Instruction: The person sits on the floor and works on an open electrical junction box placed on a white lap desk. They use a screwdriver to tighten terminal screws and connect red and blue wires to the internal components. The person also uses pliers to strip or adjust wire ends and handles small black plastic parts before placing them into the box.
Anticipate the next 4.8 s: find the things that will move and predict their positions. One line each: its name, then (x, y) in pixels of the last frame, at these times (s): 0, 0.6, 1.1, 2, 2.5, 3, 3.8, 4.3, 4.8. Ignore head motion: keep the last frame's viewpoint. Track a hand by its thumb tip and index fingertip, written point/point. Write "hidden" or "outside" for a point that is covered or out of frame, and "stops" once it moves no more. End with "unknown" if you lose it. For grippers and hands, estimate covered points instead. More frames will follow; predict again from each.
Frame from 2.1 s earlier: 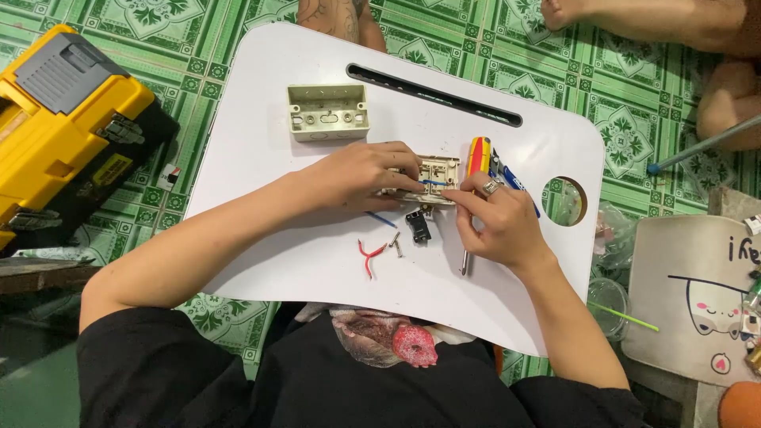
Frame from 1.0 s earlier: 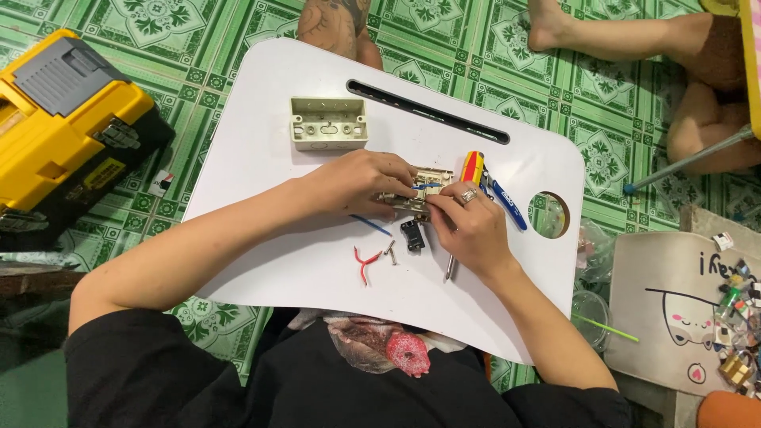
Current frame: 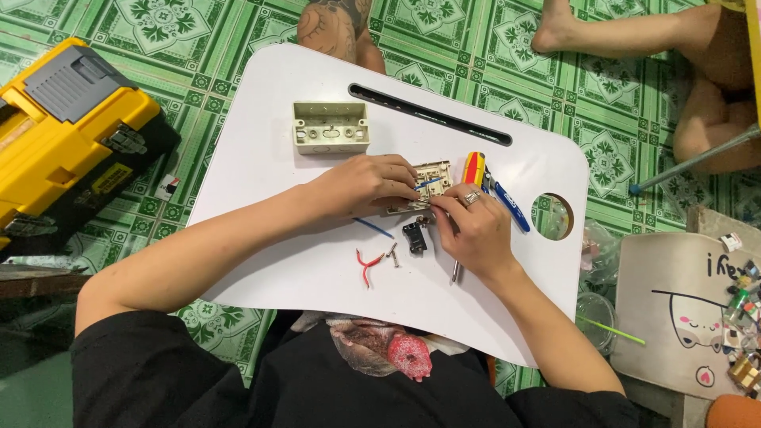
cream socket faceplate with blue wire: (415, 188) (417, 191) (420, 189) (420, 189) (418, 193) (420, 193) (428, 197) (427, 194) (425, 189)

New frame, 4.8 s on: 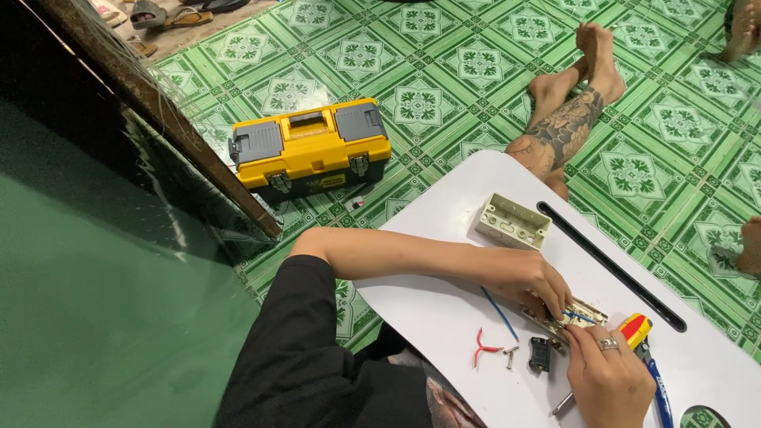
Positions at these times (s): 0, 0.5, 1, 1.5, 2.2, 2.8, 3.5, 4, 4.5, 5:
large yellow and red screwdriver: (631, 333) (631, 333) (631, 333) (631, 333) (631, 333) (631, 333) (631, 333) (631, 333) (631, 333) (609, 335)
small green screwdriver: hidden hidden hidden hidden hidden hidden (607, 362) (608, 376) (540, 374) (553, 379)
left hand: (536, 315)/(555, 320) (537, 316)/(554, 319) (537, 317)/(553, 321) (537, 317)/(555, 321) (528, 321)/(550, 314) (536, 310)/(553, 312) (526, 328)/(523, 311) (491, 347)/(491, 337) (527, 240)/(539, 242) (515, 218)/(519, 222)
right hand: (576, 335)/(576, 327) (576, 331)/(578, 328) (571, 337)/(574, 329) (576, 335)/(576, 327) (571, 331)/(570, 333) (563, 331)/(564, 330) (601, 354)/(586, 336) (591, 362)/(585, 360) (554, 355)/(557, 358) (603, 343)/(638, 337)

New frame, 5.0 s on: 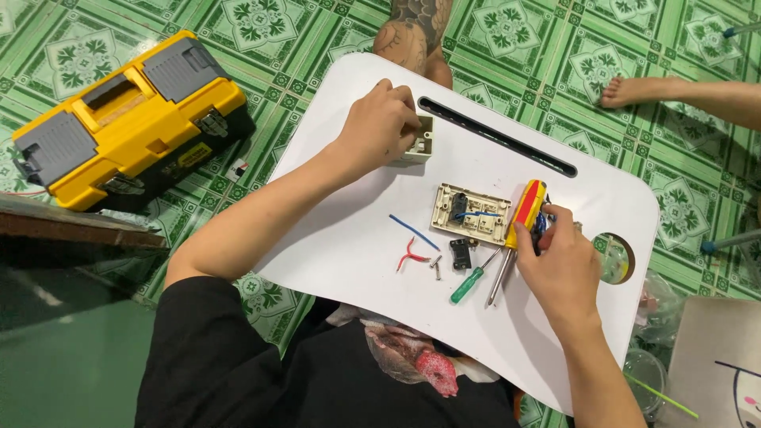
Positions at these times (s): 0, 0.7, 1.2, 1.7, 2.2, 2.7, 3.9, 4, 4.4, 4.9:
beige plastic junction box: (402, 139) (402, 139) (402, 139) (422, 168) (412, 162) stops
large yellow and red screwdriver: (523, 219) (518, 214) (531, 231) (610, 213) (626, 244) (611, 252) (572, 240) (570, 237) (552, 211) (535, 213)
left hand: (407, 129)/(414, 131) (394, 127)/(400, 131) (413, 147)/(419, 148) (434, 141)/(438, 144) (478, 230)/(476, 230) (477, 230)/(479, 233) (448, 232)/(466, 210) (448, 231)/(465, 211) (451, 232)/(466, 211) (456, 234)/(472, 205)
right hand: (520, 227)/(548, 209) (506, 222)/(533, 229) (523, 246)/(545, 247) (604, 232)/(593, 214) (601, 245)/(616, 222) (579, 250)/(596, 229) (531, 241)/(544, 215) (522, 237)/(539, 209) (494, 228)/(500, 204) (483, 229)/(486, 219)

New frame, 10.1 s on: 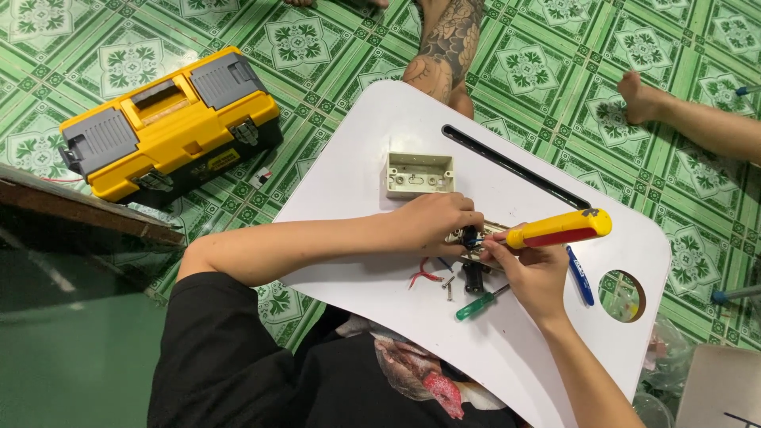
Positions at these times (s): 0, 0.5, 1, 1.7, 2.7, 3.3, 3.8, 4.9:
right hand: (485, 243)/(491, 235) (489, 247)/(487, 234) (488, 242)/(491, 233) (485, 247)/(492, 233) (503, 252)/(515, 225) (499, 250)/(522, 230) (495, 247)/(528, 225) (490, 252)/(516, 230)

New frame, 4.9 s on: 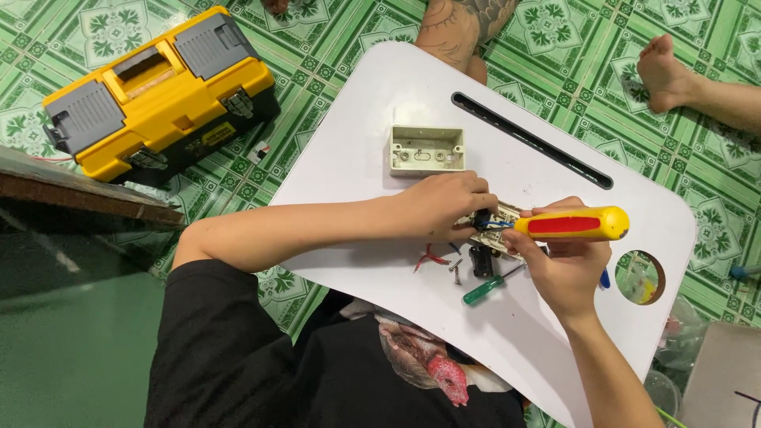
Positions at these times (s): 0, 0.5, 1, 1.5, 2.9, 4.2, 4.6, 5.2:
beige plastic junction box: (427, 151) (427, 151) (427, 151) hidden (446, 184) (541, 174) stops
large yellow and red screwdriver: (561, 225) (545, 233) (657, 234) (671, 235) (660, 223) (630, 241) (618, 239) (617, 236)
left hand: (471, 229)/(487, 207) (468, 230)/(486, 205) (472, 231)/(497, 201) (464, 157)/(472, 153) (431, 174)/(428, 177) (493, 208)/(499, 211) (496, 209)/(504, 209) (500, 213)/(516, 206)
right hand: (505, 234)/(534, 211) (501, 237)/(528, 217) (606, 228)/(600, 212) (622, 227)/(623, 212) (608, 222)/(612, 211) (598, 236)/(582, 222) (580, 235)/(570, 221) (580, 230)/(569, 214)

